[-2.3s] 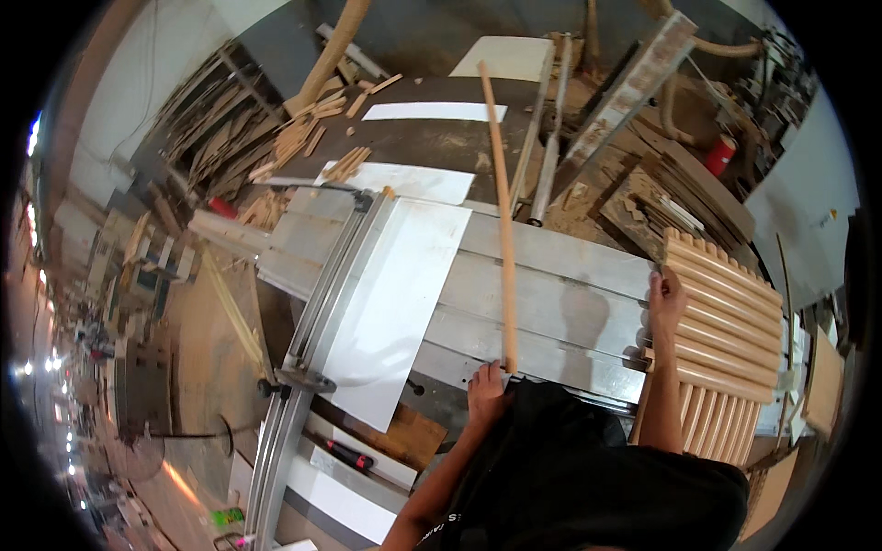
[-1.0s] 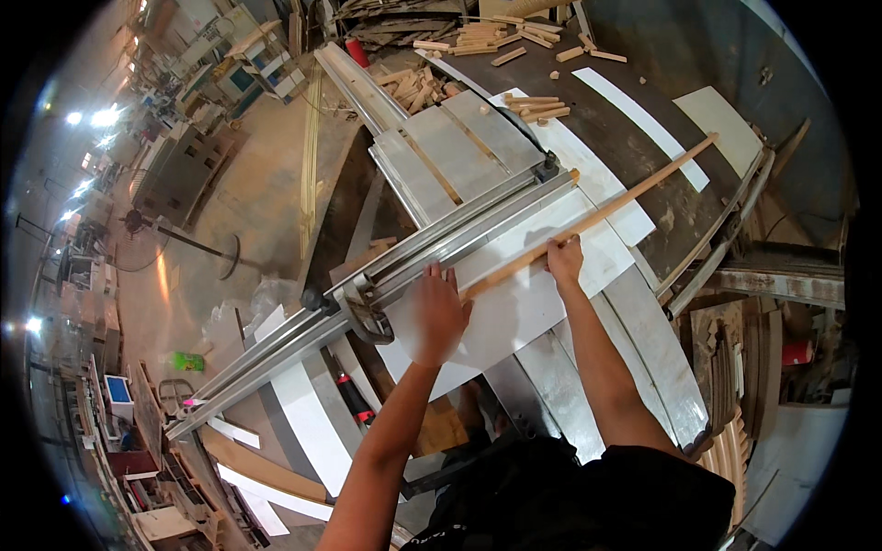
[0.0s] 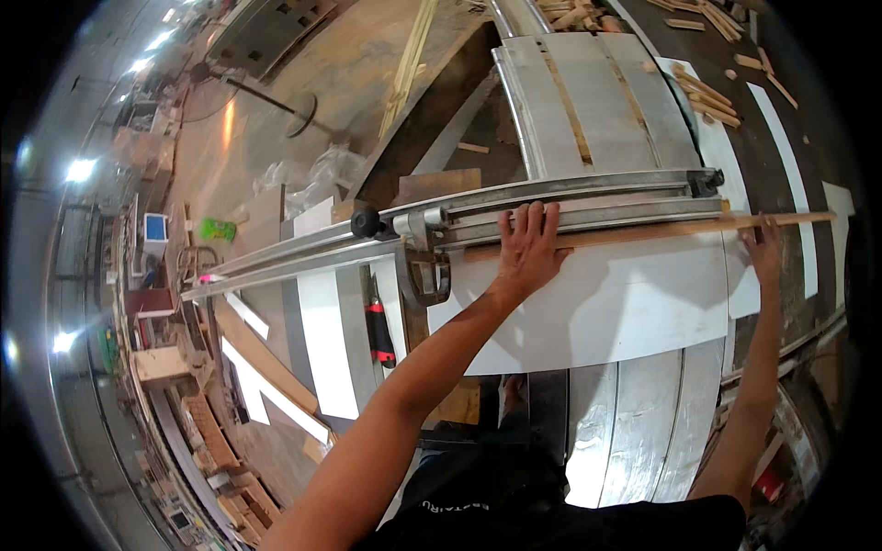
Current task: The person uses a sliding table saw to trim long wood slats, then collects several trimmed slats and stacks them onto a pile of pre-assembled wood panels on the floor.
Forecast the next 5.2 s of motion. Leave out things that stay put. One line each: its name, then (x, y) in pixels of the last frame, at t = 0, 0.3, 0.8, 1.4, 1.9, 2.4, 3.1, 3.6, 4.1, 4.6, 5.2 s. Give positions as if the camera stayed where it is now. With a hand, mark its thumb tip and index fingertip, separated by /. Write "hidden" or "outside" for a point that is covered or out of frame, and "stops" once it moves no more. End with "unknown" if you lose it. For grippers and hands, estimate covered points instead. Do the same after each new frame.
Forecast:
long wood slat: (641, 233) (646, 232) (662, 230) (672, 226) (673, 225) (673, 224) (663, 224) (613, 233) (605, 235) (599, 233) (609, 245)
shorter wood slat: hidden hidden hidden hidden hidden hidden hidden (782, 221) (785, 302) (750, 365) (707, 388)
sliding saw table with fence: (565, 209) (572, 213) (589, 212) (606, 204) (612, 200) (613, 199) (610, 200) (600, 203) (594, 205) (588, 205) (580, 204)
left hand: (571, 252)/(556, 205) (559, 253)/(557, 207) (644, 255)/(635, 195) (657, 239)/(646, 190) (656, 239)/(644, 191) (655, 238)/(644, 190) (655, 237)/(644, 188) (657, 235)/(646, 187) (658, 234)/(650, 189) (657, 234)/(651, 187) (514, 272)/(518, 253)
right hand: (751, 235)/(762, 218) (746, 231)/(755, 217) (740, 232)/(752, 218) (732, 230)/(747, 215) (748, 230)/(757, 213) (746, 228)/(755, 211) (745, 226)/(754, 209) (748, 235)/(760, 217) (750, 316)/(766, 298) (686, 396)/(712, 372) (626, 423)/(662, 414)

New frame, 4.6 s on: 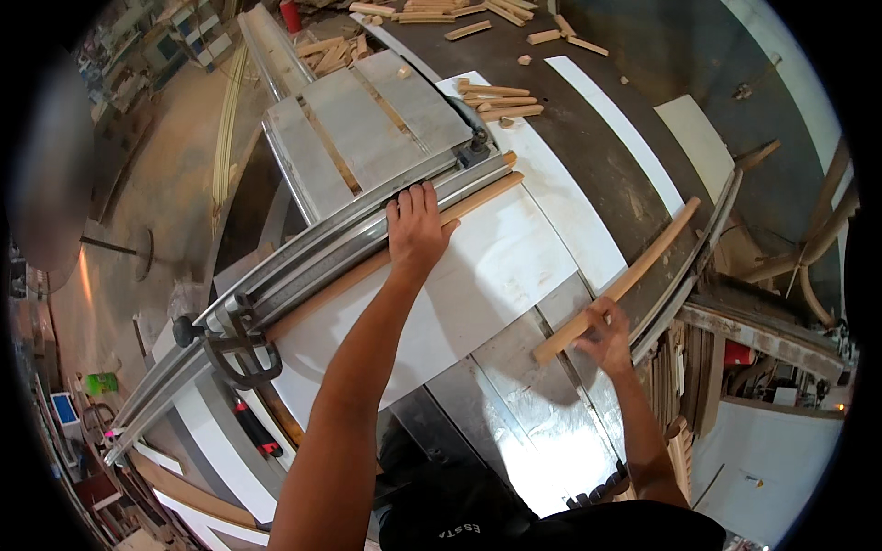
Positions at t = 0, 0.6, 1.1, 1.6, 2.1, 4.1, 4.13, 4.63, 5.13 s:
long wood slat: (397, 251) (411, 259) (513, 340) (503, 394) stops
shorter wood slat: (623, 284) (587, 330) (592, 332) (548, 297) (539, 301) (426, 238) (427, 237) stops
left hand: (454, 223)/(427, 184) (336, 323)/(330, 304) (435, 416)/(434, 397) (459, 370)/(444, 341) (489, 376)/(482, 356) (382, 276)/(343, 242) (383, 275)/(343, 242) (375, 275)/(334, 243) (371, 274)/(330, 244)
right hand: (572, 347)/(585, 313) (525, 403)/(556, 376) (558, 391)/(577, 373) (468, 313)/(499, 284) (549, 277)/(575, 272) (470, 210)/(501, 205) (470, 211)/(501, 206) (464, 210)/(488, 206) (459, 208)/(487, 202)

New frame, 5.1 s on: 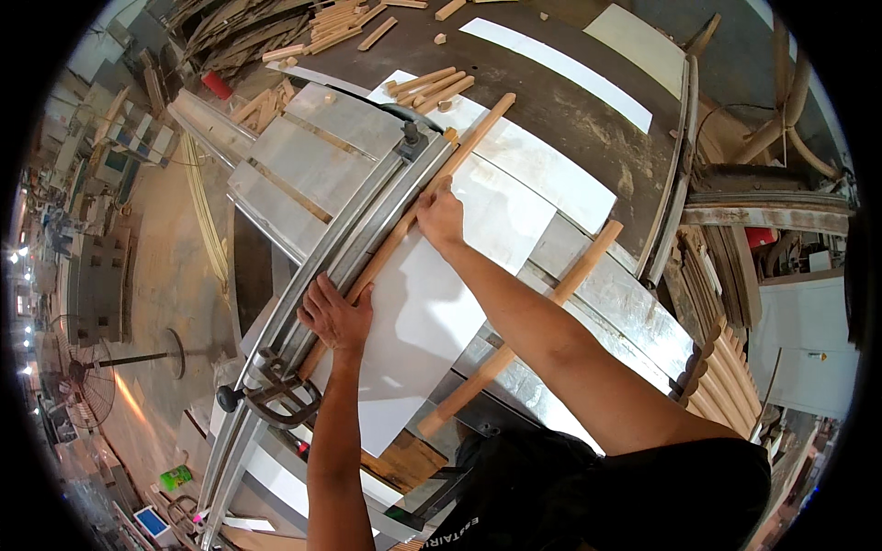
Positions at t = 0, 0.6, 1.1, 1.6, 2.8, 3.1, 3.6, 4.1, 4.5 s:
long wood slat: (507, 353) (507, 353) (507, 353) (507, 353) (507, 353) (507, 353) (565, 353) (601, 377) (578, 397)
shorter wood slat: (401, 230) (400, 232) (398, 229) (377, 256) (389, 264) (399, 265) (493, 300) (546, 343) (530, 370)
left hand: (368, 287)/(320, 274) (369, 287)/(319, 274) (367, 284)/(320, 273) (366, 284)/(320, 273) (366, 291)/(325, 272) (396, 324)/(377, 299) (490, 386)/(477, 361) (522, 434)/(516, 406) (521, 443)/(518, 432)
right hand: (423, 198)/(448, 183) (422, 197)/(448, 181) (425, 192)/(448, 174) (422, 193)/(444, 178) (458, 215)/(481, 200) (578, 339)/(586, 323) (565, 408)/(570, 392) (537, 448)/(559, 418) (547, 439)/(533, 439)

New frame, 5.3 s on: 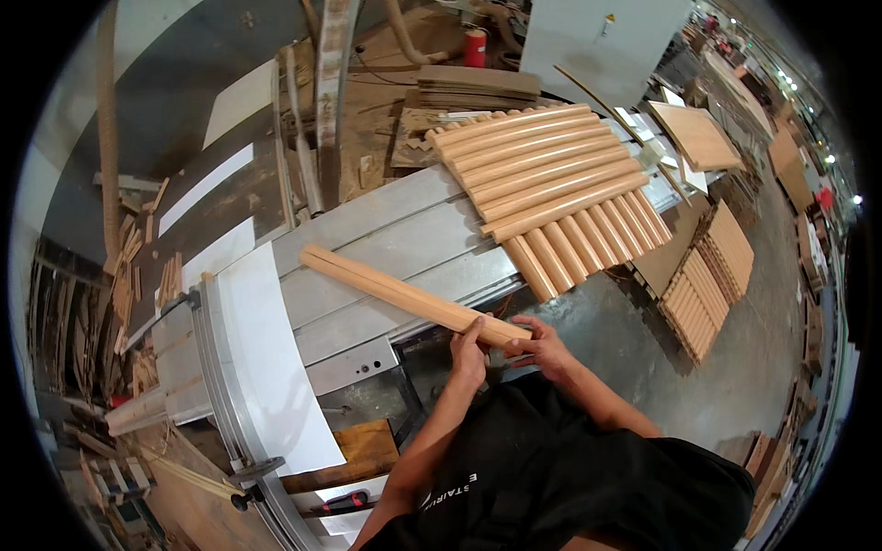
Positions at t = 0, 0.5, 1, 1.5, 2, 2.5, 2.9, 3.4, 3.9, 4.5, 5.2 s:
long wood slat: (418, 292) (509, 283) (568, 242) hidden hidden hidden hidden hidden hidden hidden hidden
shorter wood slat: (412, 303) (514, 290) (584, 242) hidden hidden hidden hidden hidden hidden hidden hidden
bundle of rounded wood slats: hidden hidden hidden (574, 218) (574, 215) (565, 221) (575, 221) (648, 268) (714, 324) (726, 331) (702, 313)
left hand: (480, 320)/(480, 314) (422, 282)/(414, 282) (473, 269)/(452, 267) (471, 252)/(454, 248) (462, 238)/(458, 230) (462, 235)/(466, 230) (452, 241)/(452, 234) (544, 219)/(537, 206) (686, 236)/(683, 231) (707, 260)/(705, 261) (692, 264)/(687, 266)
right hand: (513, 343)/(512, 325) (623, 291)/(619, 276) (654, 203)/(653, 201) (642, 179)/(632, 180) (639, 175)/(627, 174) (620, 174)/(612, 180) (637, 174)/(627, 181) (715, 284)/(704, 284) (740, 402)/(731, 398) (747, 398)/(740, 397) (725, 368)/(718, 370)

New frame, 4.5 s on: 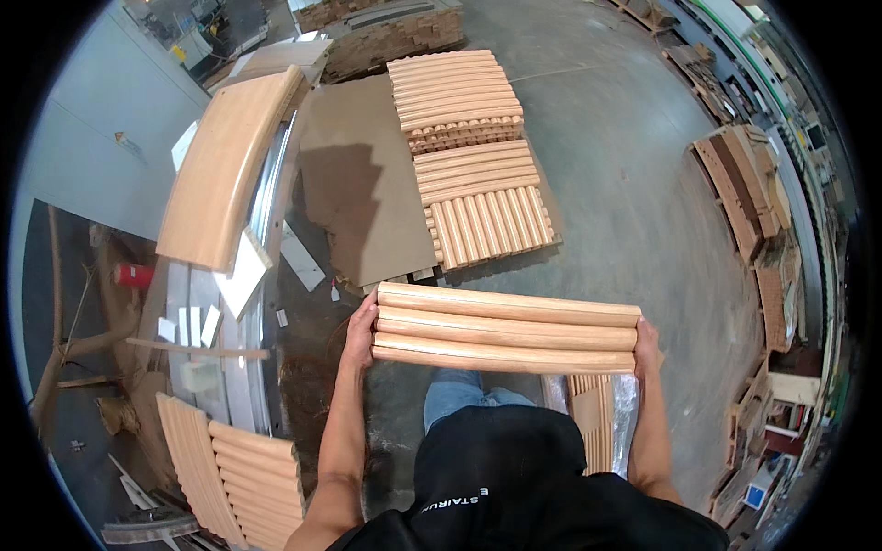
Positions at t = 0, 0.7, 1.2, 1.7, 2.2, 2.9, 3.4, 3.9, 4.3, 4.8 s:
bundle of rounded wood slats: (506, 332) (488, 217) (482, 216) (483, 211) (483, 205) (483, 213) stops
left hand: (374, 304)/(382, 288) (413, 209)/(416, 209) (417, 218)/(417, 218) (406, 224)/(407, 227) (413, 221)/(414, 223) (433, 317)/(441, 329) (485, 392)/(484, 388) outside outside outside
right hand: (640, 315)/(628, 317) (587, 216)/(581, 223) (559, 201)/(554, 208) (552, 193)/(546, 199) (555, 190)/(546, 193) (578, 299)/(576, 300) (596, 330)/(592, 331) (559, 320)/(562, 321) (521, 340)/(527, 341) (469, 348)/(479, 348)

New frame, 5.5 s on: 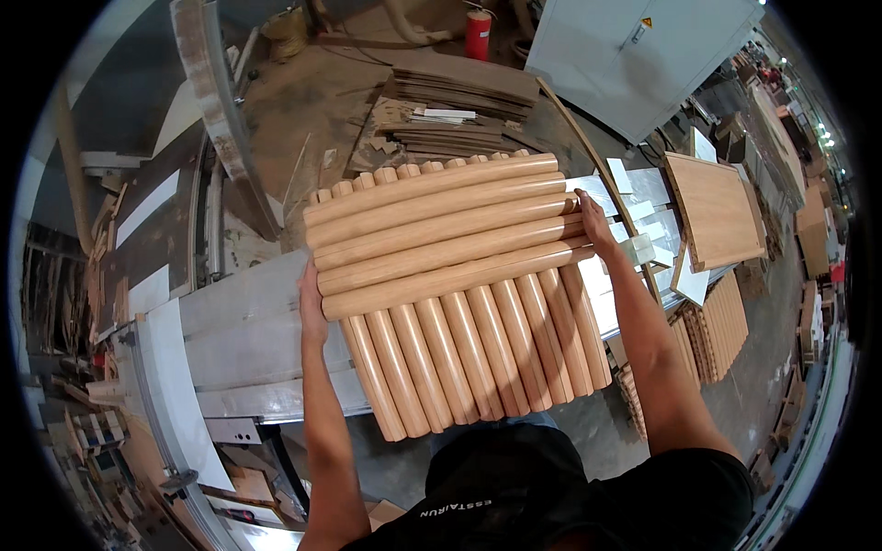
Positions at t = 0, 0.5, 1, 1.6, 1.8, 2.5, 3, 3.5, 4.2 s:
bundle of rounded wood slats: (448, 251) (450, 257) (488, 316) (492, 327) (494, 327) (496, 328) (615, 410) (671, 460) (671, 414)
left hand: (300, 277)/(315, 255) (286, 280)/(309, 255) (294, 322)/(290, 294) (319, 340)/(315, 318) (331, 347)/(318, 320) (352, 356)/(343, 327) (447, 344)/(446, 307) (660, 378)/(653, 362) (660, 352)/(652, 350)
right hand: (582, 194)/(573, 191) (573, 200)/(564, 208) (588, 255)/(573, 267) (591, 266)/(582, 267) (607, 272)/(591, 268) (605, 277)/(589, 281) (672, 409)/(658, 402) (669, 502)/(659, 494) (669, 467)/(659, 466)

